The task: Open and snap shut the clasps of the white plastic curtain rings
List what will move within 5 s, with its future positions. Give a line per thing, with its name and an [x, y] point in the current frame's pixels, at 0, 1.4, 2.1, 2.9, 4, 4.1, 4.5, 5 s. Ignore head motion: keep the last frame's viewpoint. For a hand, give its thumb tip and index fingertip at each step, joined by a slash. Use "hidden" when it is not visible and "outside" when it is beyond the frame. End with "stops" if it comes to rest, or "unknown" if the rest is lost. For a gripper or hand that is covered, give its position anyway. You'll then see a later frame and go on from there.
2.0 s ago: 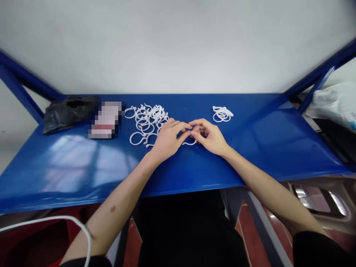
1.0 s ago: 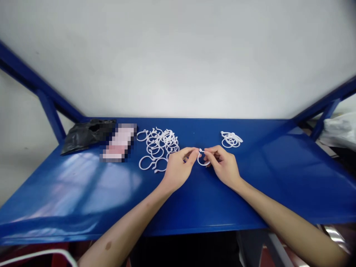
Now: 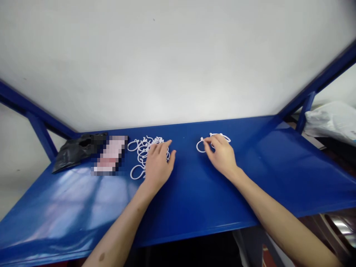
white plastic curtain ring: hidden [180, 162] [188, 153] [186, 163] hidden hidden hidden hidden
white plastic curtain ring: hidden [179, 152] [168, 150] [174, 150] [180, 150] [186, 154] [188, 158] [187, 163]
left hand: [173, 150]/[172, 141] [176, 150]/[173, 151] [164, 147]/[161, 148] [180, 159]/[181, 164] [182, 158]/[183, 158] [187, 162]/[188, 163] [184, 158]/[184, 154] [184, 162]/[186, 166]
right hand: [206, 142]/[203, 143] [181, 172]/[184, 161] [193, 157]/[189, 149] [191, 163]/[186, 165] [198, 149]/[196, 146] [190, 157]/[189, 153] [191, 158]/[189, 155] [192, 166]/[184, 166]

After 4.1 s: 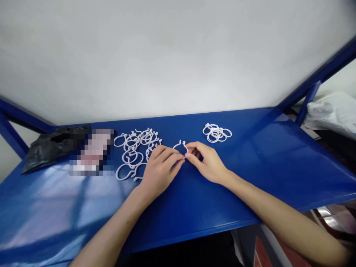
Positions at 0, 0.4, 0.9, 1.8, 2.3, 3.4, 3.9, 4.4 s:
white plastic curtain ring: [180, 150] [183, 155] [182, 160] [226, 133] hidden hidden hidden hidden
white plastic curtain ring: hidden hidden hidden hidden hidden [184, 161] [185, 165] [233, 125]
left hand: [182, 159]/[183, 160] [178, 154]/[179, 150] [179, 159]/[181, 162] [160, 149]/[164, 145] [159, 153]/[159, 146] [180, 159]/[182, 160] [182, 162]/[182, 169] [166, 154]/[168, 150]
right hand: [186, 154]/[184, 148] [186, 154]/[185, 151] [187, 164]/[178, 164] [230, 134]/[225, 130] [197, 148]/[193, 144] [187, 159]/[185, 161] [187, 164]/[186, 167] [234, 127]/[231, 125]

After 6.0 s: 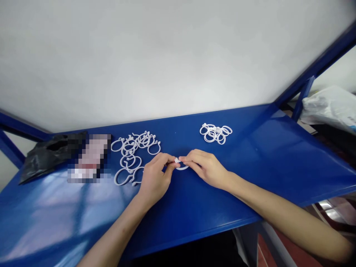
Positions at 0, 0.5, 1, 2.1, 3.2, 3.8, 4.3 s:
white plastic curtain ring: [181, 164] [219, 127] hidden hidden hidden hidden hidden
white plastic curtain ring: [154, 148] [156, 148] [158, 148] [182, 163] [224, 124] hidden hidden
left hand: [176, 161]/[177, 164] [165, 151]/[162, 143] [161, 152]/[160, 153] [178, 159]/[179, 164] [167, 145]/[164, 137] [157, 145]/[156, 139] [157, 146]/[158, 141]
right hand: [186, 163]/[178, 162] [218, 125]/[214, 123] [226, 123]/[224, 125] [187, 160]/[181, 161] [223, 123]/[219, 121] [227, 124]/[219, 124] [219, 123]/[213, 126]

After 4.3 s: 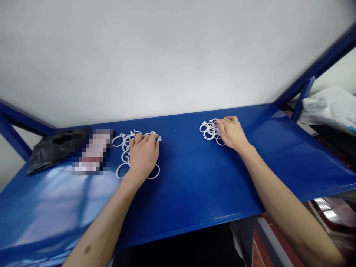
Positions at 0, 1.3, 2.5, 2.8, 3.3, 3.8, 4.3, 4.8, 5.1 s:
white plastic curtain ring: [155, 138] [182, 156] hidden hidden hidden hidden hidden hidden hidden
white plastic curtain ring: hidden [147, 139] [166, 141] [184, 156] [185, 147] [183, 152] [184, 159] [190, 149] [220, 123]
white plastic curtain ring: hidden [147, 136] [165, 136] [179, 146] [168, 143] [165, 146] stops
left hand: [157, 142]/[158, 137] [179, 152]/[185, 150] [162, 141]/[161, 142] [178, 151]/[177, 153] [168, 143]/[166, 144] [179, 151]/[181, 149] [176, 153]/[179, 142] [180, 152]/[177, 142] [164, 146]/[163, 142]
right hand: [218, 122]/[213, 125] [187, 156]/[184, 158] [203, 132]/[199, 131] [187, 155]/[183, 148] [192, 148]/[188, 144] [189, 153]/[182, 148] [188, 157]/[184, 159] [193, 147]/[188, 146] [219, 123]/[218, 123]

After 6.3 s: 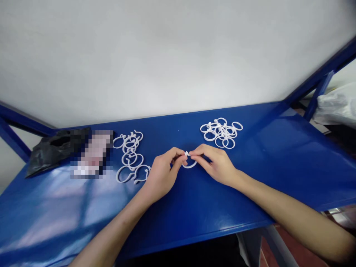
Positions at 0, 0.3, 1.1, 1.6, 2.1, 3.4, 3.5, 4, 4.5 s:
white plastic curtain ring: [189, 160] [189, 164] [192, 161] [191, 159] [225, 126] hidden hidden hidden hidden
white plastic curtain ring: hidden hidden hidden hidden [154, 174] [187, 161] [187, 162] [228, 126] hidden
white plastic curtain ring: [142, 174] [142, 174] [142, 174] [142, 174] [142, 174] [142, 174] [142, 174] [150, 172] [157, 171]
left hand: [184, 155]/[186, 159] [182, 159]/[185, 165] [184, 159]/[187, 160] [184, 159]/[186, 157] [158, 166]/[157, 168] [184, 158]/[185, 162] [184, 159]/[186, 164] [156, 159]/[160, 154] [160, 161]/[158, 163]
right hand: [193, 157]/[190, 157] [194, 162]/[189, 163] [194, 161]/[190, 163] [194, 158]/[189, 158] [226, 124]/[222, 124] [193, 162]/[190, 163] [193, 164]/[190, 165] [224, 122]/[220, 119] [215, 128]/[212, 126]

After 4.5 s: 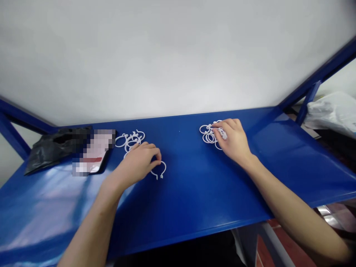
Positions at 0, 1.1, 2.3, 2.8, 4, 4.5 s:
white plastic curtain ring: [159, 169] [188, 162] [230, 128] hidden hidden hidden
white plastic curtain ring: hidden hidden hidden [165, 144] [188, 153] [188, 161]
white plastic curtain ring: hidden hidden hidden [168, 152] [182, 171] [182, 171]
left hand: [161, 160]/[159, 162] [186, 161]/[193, 163] [145, 141]/[148, 138] [165, 142]/[166, 138] [184, 150]/[189, 147] [183, 159]/[193, 159]
right hand: [214, 130]/[211, 127] [193, 165]/[190, 164] [227, 124]/[225, 125] [198, 150]/[194, 145] [193, 157]/[191, 150] [195, 163]/[189, 163]

